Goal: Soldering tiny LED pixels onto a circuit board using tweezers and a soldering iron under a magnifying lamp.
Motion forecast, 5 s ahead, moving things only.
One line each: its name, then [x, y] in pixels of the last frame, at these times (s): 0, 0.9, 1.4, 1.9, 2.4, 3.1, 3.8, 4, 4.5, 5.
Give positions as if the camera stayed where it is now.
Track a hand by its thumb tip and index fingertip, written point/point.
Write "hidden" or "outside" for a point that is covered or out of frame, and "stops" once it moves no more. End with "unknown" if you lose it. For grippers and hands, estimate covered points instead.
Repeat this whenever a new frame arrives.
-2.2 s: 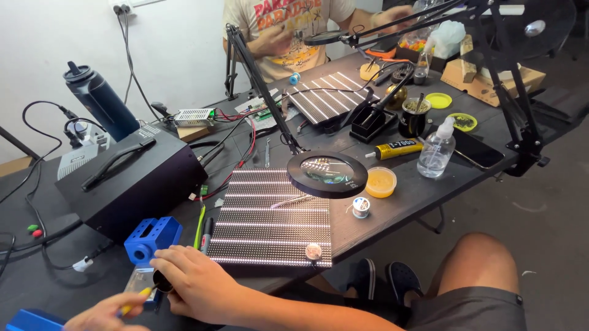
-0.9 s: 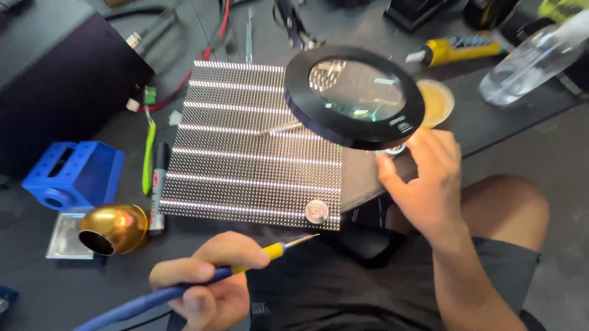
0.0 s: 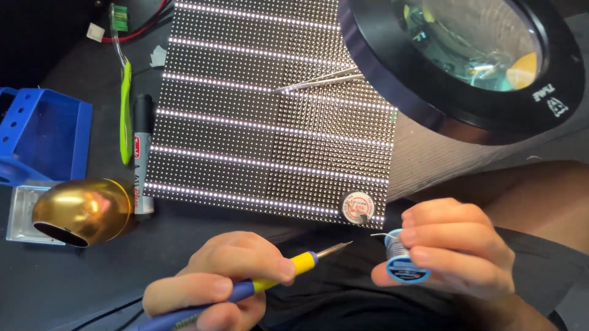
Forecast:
blue and yellow soldering iron: [253, 286] [285, 274] [289, 275] [287, 272] stops
small blue spool of solder wire: [405, 259] [392, 258] [390, 256] [388, 255] stops
left hand: [206, 322]/[214, 287] [264, 299]/[246, 293] [259, 303]/[266, 289] [258, 298]/[261, 288] [259, 298]/[261, 288] [257, 298]/[257, 283] [261, 298]/[254, 288] [262, 299]/[252, 287] [259, 295]/[253, 283] [256, 299]/[255, 284]
right hand: [379, 275]/[419, 253] [364, 269]/[404, 246] [363, 266]/[404, 245] [358, 263]/[398, 244] stops

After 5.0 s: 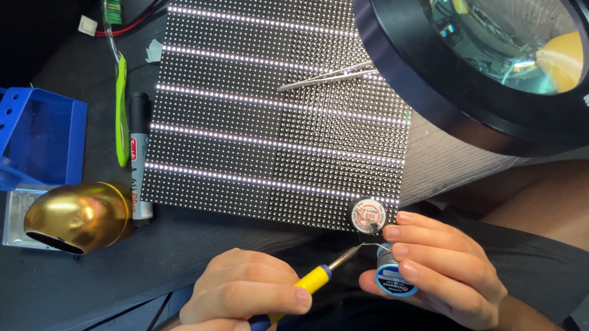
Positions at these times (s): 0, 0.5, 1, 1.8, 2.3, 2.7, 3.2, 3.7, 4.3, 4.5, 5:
blue and yellow soldering iron: [288, 301] [288, 301] [288, 301] [289, 299] [288, 296] [289, 296] [293, 300] outside outside outside outside
small blue spool of solder wire: [395, 273] [395, 273] [394, 273] [394, 272] [396, 270] [396, 270] [485, 163] hidden hidden hidden [450, 142]
curved metal tweezers: [329, 77] [329, 77] [329, 77] [329, 77] [329, 77] [329, 77] [329, 77] [329, 77] [304, 110] [332, 171] [529, 261]
left hand: outside/[256, 321] [259, 330]/[251, 322] outside/[250, 322] [259, 329]/[250, 323] [259, 327]/[253, 318] [257, 324]/[249, 318] [264, 322]/[278, 314] outside outside outside outside
right hand: [364, 282]/[409, 266] [364, 282]/[409, 265] [364, 282]/[409, 266] [363, 282]/[408, 265] [364, 280]/[410, 263] [366, 281]/[411, 263] [456, 168]/[519, 151] [461, 200]/[451, 171] [318, 130]/[323, 114] [354, 176]/[349, 165] [516, 275]/[506, 255]

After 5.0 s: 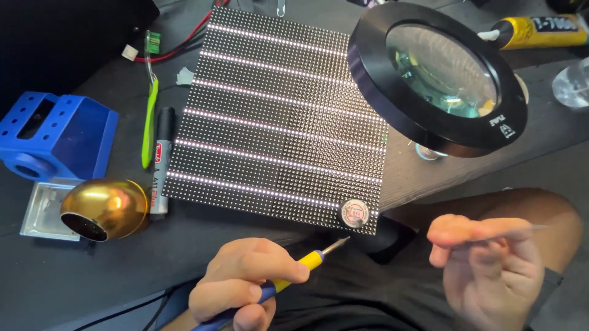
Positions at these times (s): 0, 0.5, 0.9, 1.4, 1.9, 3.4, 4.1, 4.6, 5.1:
blue and yellow soldering iron: [274, 285] [293, 267] [296, 268] [296, 260] [300, 261] [298, 256] [297, 254] stops
curved metal tweezers: [497, 236] [531, 266] [494, 246] [449, 228] [431, 231] [425, 230] stops
left hand: [244, 313]/[253, 296] [271, 280]/[258, 282] [277, 283]/[262, 282] [275, 277]/[262, 273] [287, 278]/[264, 275] [289, 274]/[263, 271] [288, 271]/[264, 267] stops
right hand: [488, 251]/[480, 236] [529, 270]/[529, 253] [491, 250]/[510, 239] [448, 231]/[456, 216] [419, 226]/[434, 218] [410, 220]/[428, 218] stops

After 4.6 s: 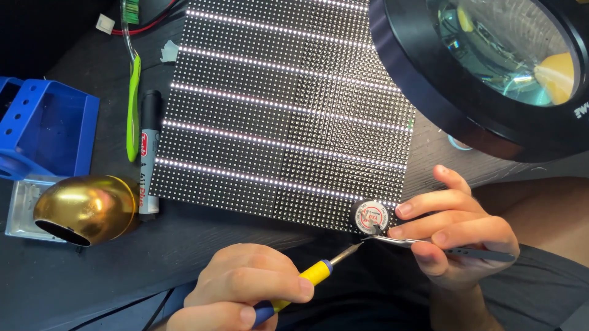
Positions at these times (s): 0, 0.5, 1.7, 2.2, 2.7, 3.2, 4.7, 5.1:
blue and yellow soldering iron: [285, 295] [285, 295] [283, 298] [282, 299] [281, 297] [274, 298] outside outside
curved metal tweezers: [443, 247] [442, 248] [441, 250] [441, 251] [439, 250] [440, 248] outside outside
left hand: [275, 314]/[243, 316] [273, 315]/[240, 315] [271, 318]/[238, 318] [268, 321]/[236, 319] [267, 313]/[235, 315] [253, 316]/[230, 316] outside outside
right hand: [426, 241]/[447, 238] [425, 241]/[446, 239] [424, 242]/[447, 241] [423, 242]/[447, 241] [421, 241]/[445, 240] [423, 240]/[446, 238] outside outside

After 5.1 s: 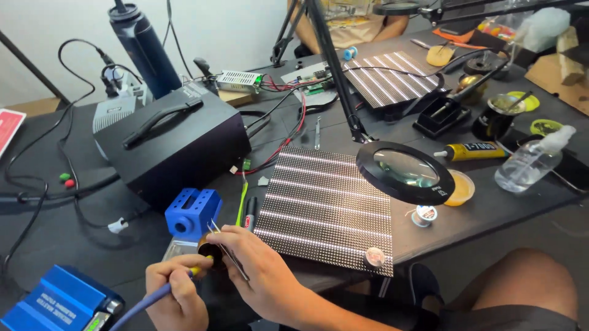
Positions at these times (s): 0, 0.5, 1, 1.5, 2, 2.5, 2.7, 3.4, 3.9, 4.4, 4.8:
blue and yellow soldering iron: [175, 282] [212, 308] [497, 321] [529, 324] [572, 319] outside [588, 245] [545, 252] [546, 238] [528, 228] [526, 223]
small blue spool of solder wire: [424, 215] [424, 215] [424, 215] [424, 215] [424, 215] [424, 215] [424, 215] [421, 218] [432, 200] stops
curved metal tweezers: [229, 252] [363, 327] outside outside [480, 262] [447, 195] [457, 176] [446, 146] [427, 189] [411, 226] [404, 180]
black magnifying lamp: [405, 172] [405, 172] [405, 172] [405, 172] [405, 172] [405, 171] [406, 162] [393, 129] stops
small round silver disc with red-printed label: [375, 257] [375, 257] [375, 257] [375, 257] [375, 257] [375, 257] [375, 257] [375, 257] [375, 257] [376, 261] [379, 210]
left hand: [177, 271]/[191, 269] [224, 325]/[240, 299] [519, 321]/[531, 318] [515, 327]/[507, 312] outside [471, 212]/[463, 201] [475, 189]/[467, 186] [463, 159]/[456, 151] [456, 226]/[438, 218] [436, 269]/[421, 255] [427, 220]/[414, 204]
right hand: [228, 258]/[212, 240] [335, 314]/[327, 299] [465, 327]/[442, 300] outside/[508, 317] outside/[560, 316] outside/[588, 236] outside/[581, 227] [548, 263]/[530, 230] [549, 248]/[529, 221] [529, 235]/[515, 216] [532, 231]/[513, 212]

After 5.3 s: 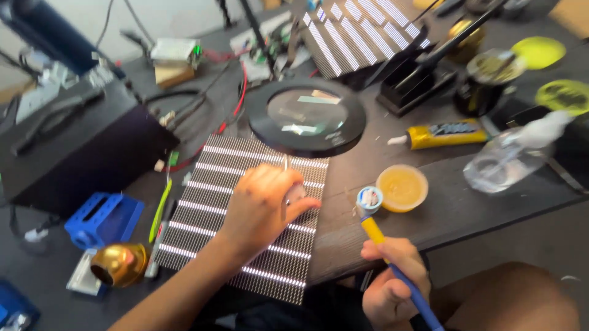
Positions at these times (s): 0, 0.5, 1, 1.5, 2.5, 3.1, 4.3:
blue and yellow soldering iron: [394, 265] [370, 234] [357, 224] [356, 240] [354, 240] [354, 240] [361, 259]
curved metal tweezers: [286, 179] [257, 176] [238, 170] [258, 180] [259, 185] [259, 185] [266, 196]
left hand: [317, 207]/[299, 187] [280, 182]/[281, 169] [252, 165]/[270, 176] [270, 182]/[278, 181] [275, 187]/[272, 182] [275, 187]/[272, 182] [294, 197]/[297, 193]
right hand: [401, 290]/[384, 252] [370, 244]/[369, 228] [358, 233]/[358, 217] [354, 245]/[357, 225] [347, 251]/[359, 231] [347, 250]/[358, 231] [349, 271]/[370, 255]

